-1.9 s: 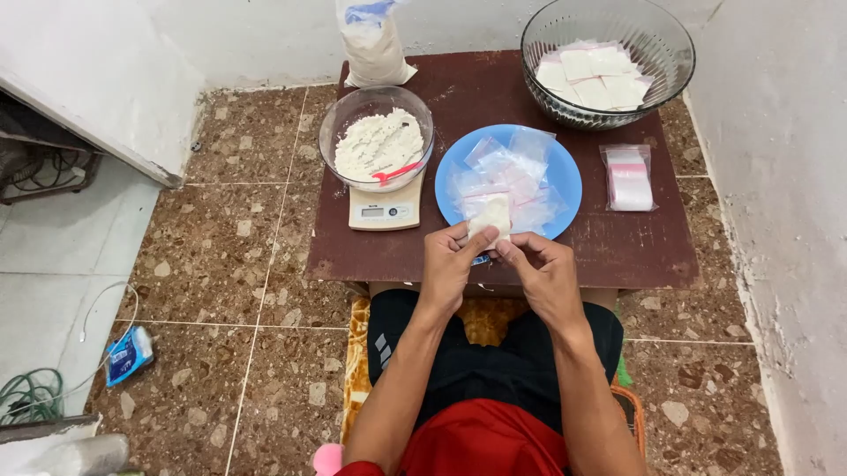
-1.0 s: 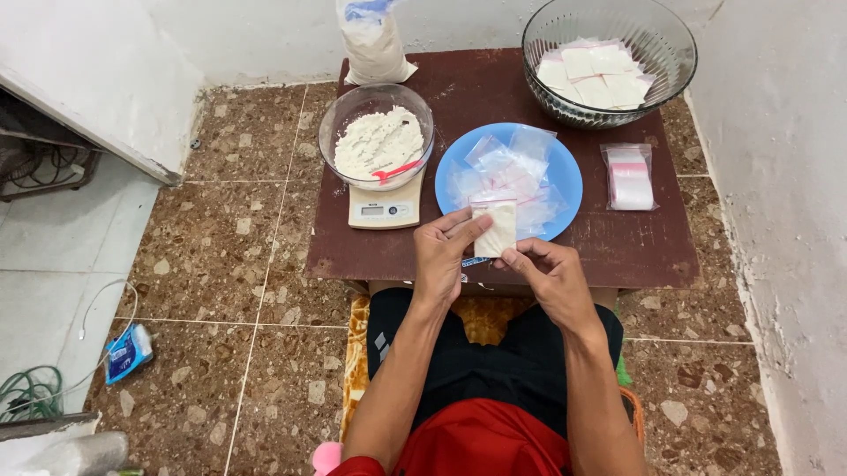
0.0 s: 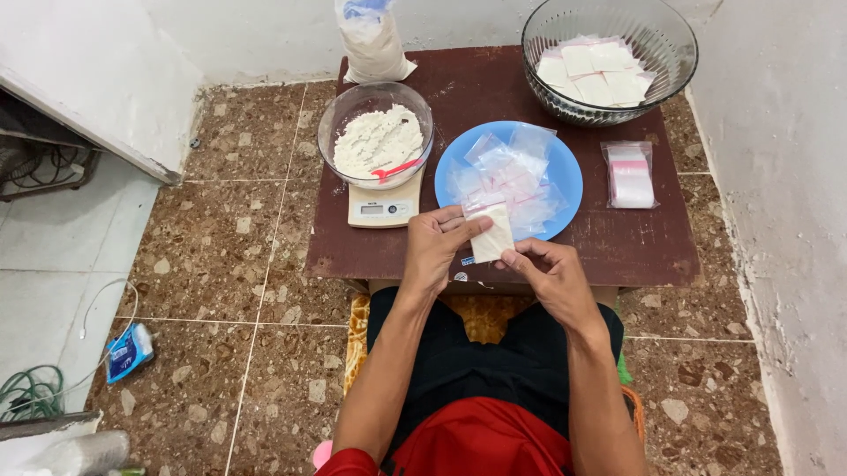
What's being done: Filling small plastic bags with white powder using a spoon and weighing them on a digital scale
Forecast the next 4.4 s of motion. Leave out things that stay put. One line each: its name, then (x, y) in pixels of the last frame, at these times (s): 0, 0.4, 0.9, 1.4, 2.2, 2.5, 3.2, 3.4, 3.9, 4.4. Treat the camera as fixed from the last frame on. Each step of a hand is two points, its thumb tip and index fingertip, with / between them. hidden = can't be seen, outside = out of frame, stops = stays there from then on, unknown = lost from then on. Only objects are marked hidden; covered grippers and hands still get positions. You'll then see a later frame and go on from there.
left hand: (495, 222)/(483, 208) (490, 219)/(481, 207) (487, 217)/(482, 206) (492, 217)/(484, 206) (472, 219)/(479, 210) stops
right hand: (497, 249)/(494, 256) (499, 248)/(497, 257) (499, 249)/(497, 258) (495, 251)/(493, 259) (499, 249)/(499, 242) (489, 230)/(494, 215) (481, 238)/(487, 223) (479, 239)/(485, 224) (484, 240)/(488, 226) (489, 237)/(494, 223)

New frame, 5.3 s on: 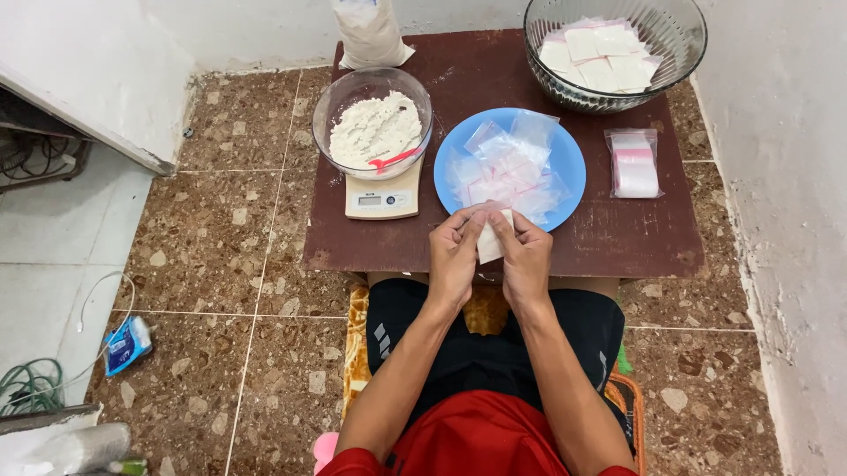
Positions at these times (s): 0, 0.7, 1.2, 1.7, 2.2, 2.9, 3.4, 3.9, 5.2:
small zip bag with red seal: (491, 234) (495, 233) (488, 231) (486, 235) (487, 238) (488, 222) (490, 165) (516, 118) hidden
left hand: (478, 217)/(487, 207) (481, 211)/(489, 203) (446, 201)/(479, 200) (424, 206)/(482, 196) (425, 209)/(482, 199) (466, 192)/(483, 183) (474, 139)/(484, 127) (504, 83)/(514, 79) (474, 117)/(475, 115)
right hand: (491, 217)/(489, 206) (517, 221)/(502, 218) (506, 229)/(492, 224) (507, 233)/(492, 226) (510, 231)/(494, 223) (513, 215)/(495, 205) (533, 177)/(516, 169) (524, 119)/(523, 110) (585, 20)/(581, 23)

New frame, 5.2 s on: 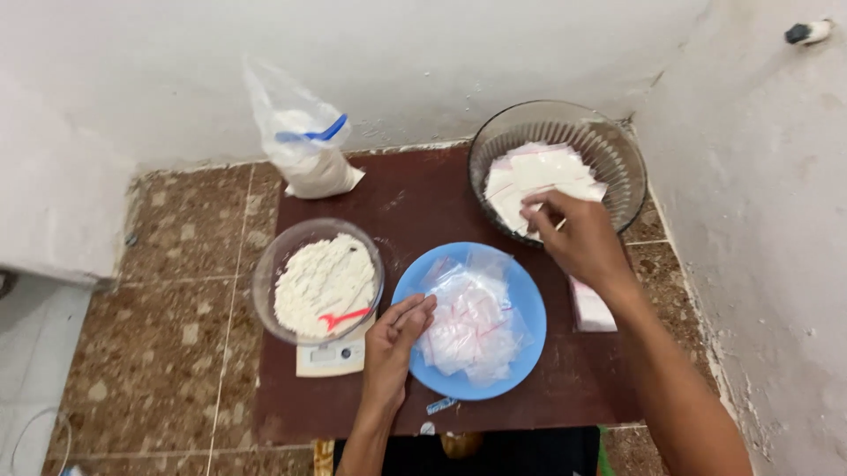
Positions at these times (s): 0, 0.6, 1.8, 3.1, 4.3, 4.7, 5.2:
small zip bag with red seal: hidden hidden (432, 396) (441, 396) (429, 409) (410, 406) (268, 360)
left hand: (421, 315)/(424, 295) (428, 352)/(435, 347) (419, 387)/(431, 384) (430, 411)/(425, 419) (444, 408)/(422, 394) (422, 397)/(405, 387) (294, 364)/(253, 349)
right hand: (526, 211)/(522, 206) (486, 321)/(477, 296) (438, 395)/(430, 386) (446, 375)/(453, 378) (445, 411)/(429, 410) (414, 404)/(409, 395) (346, 337)/(342, 324)

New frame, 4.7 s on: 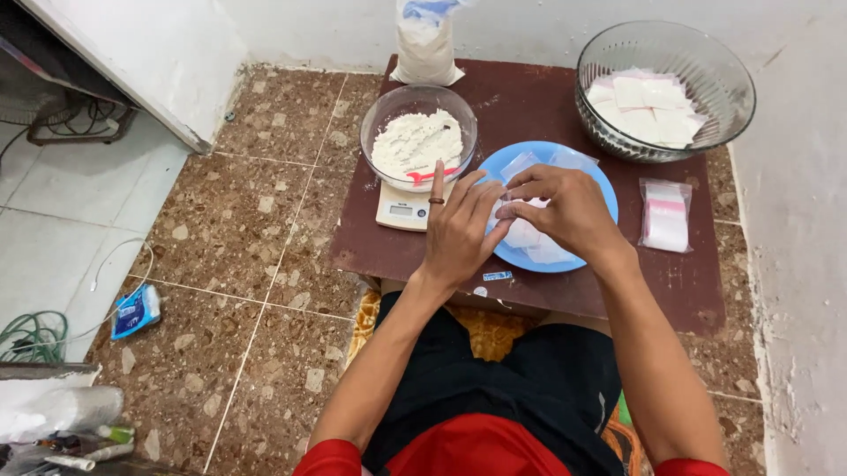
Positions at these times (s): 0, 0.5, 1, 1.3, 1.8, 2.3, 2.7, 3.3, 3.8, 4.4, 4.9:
small zip bag with red seal: (502, 212) (390, 147) (340, 147) (336, 144) (353, 138) (371, 144) (340, 149) (340, 151) (375, 143) (349, 142) (375, 138)
small red plastic spoon: (429, 175) (429, 175) (418, 168) (418, 145) (416, 120) (388, 133) (423, 121) (407, 136) (408, 122) (433, 139) (432, 169)
left hand: (511, 212)/(503, 190) (410, 157)/(381, 134) (359, 154)/(332, 134) (354, 150)/(328, 133) (373, 142)/(348, 122) (394, 144)/(370, 124) (362, 150)/(334, 132) (362, 153)/(334, 135) (395, 147)/(371, 127) (368, 145)/(342, 130) (401, 144)/(370, 123)
right hand: (507, 209)/(505, 199) (454, 151)/(452, 143) (432, 168)/(426, 166) (433, 143)/(426, 140) (427, 119)/(423, 115) (400, 131)/(402, 135) (440, 112)/(440, 114) (416, 132)/(414, 126) (420, 119)/(414, 113) (447, 130)/(447, 127) (424, 127)/(420, 119)

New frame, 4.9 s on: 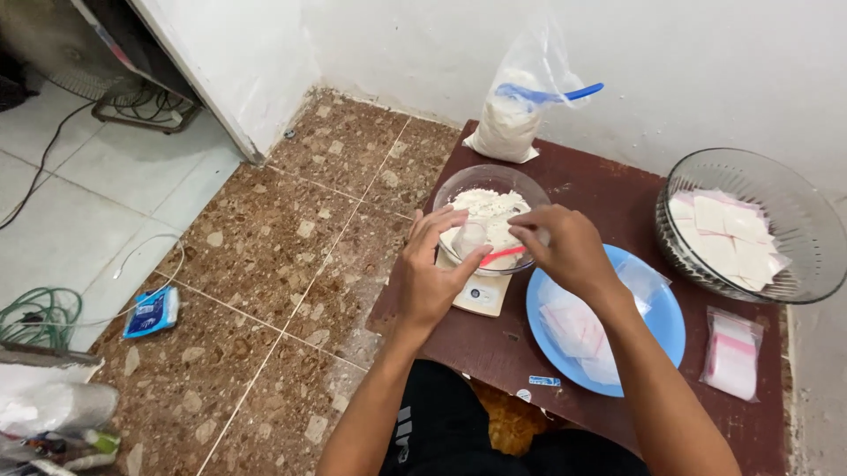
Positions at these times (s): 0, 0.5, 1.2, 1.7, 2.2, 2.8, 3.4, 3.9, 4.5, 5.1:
small zip bag with red seal: (467, 239) (543, 261) (603, 314) (619, 330) (634, 338) (636, 363) (643, 385) (659, 377) (653, 382) (643, 357)
left hand: (493, 252)/(465, 223) (562, 269)/(546, 239) (592, 291)/(593, 290) (620, 321)/(623, 316) (627, 334)/(628, 327) (640, 352)/(638, 350) (655, 374)/(649, 378) (657, 398)/(653, 380) (652, 406)/(641, 376) (645, 387)/(631, 356)
right hand: (513, 231)/(511, 221) (565, 266)/(562, 258) (644, 308)/(651, 292) (638, 326)/(644, 325) (652, 359)/(697, 316) (651, 359)/(650, 352) (661, 375)/(663, 374) (690, 367)/(687, 365) (682, 368)/(685, 359) (657, 389)/(657, 366)

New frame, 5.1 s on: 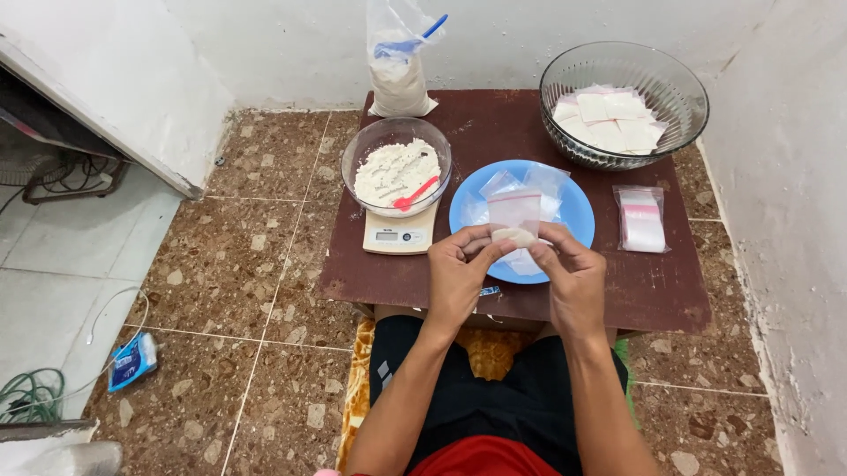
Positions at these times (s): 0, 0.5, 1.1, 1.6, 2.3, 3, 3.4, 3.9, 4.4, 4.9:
small zip bag with red seal: (513, 219) (532, 230) (532, 225) (532, 221) (521, 225) (513, 223) (513, 225) (502, 233) (506, 245) (508, 244)
left hand: (520, 242)/(508, 224) (508, 239)/(499, 228) (504, 241)/(498, 235) (509, 247)/(499, 242) (531, 256)/(504, 235) (527, 251)/(518, 236) (528, 249)/(519, 234) (528, 256)/(519, 239) (523, 250)/(514, 239) (532, 262)/(522, 246)
right hand: (528, 239)/(528, 223) (508, 246)/(508, 227) (505, 242)/(498, 229) (523, 239)/(511, 228) (543, 244)/(529, 235) (538, 242)/(532, 243) (525, 251)/(520, 247) (513, 263)/(513, 260) (514, 269)/(515, 271) (518, 269)/(520, 272)

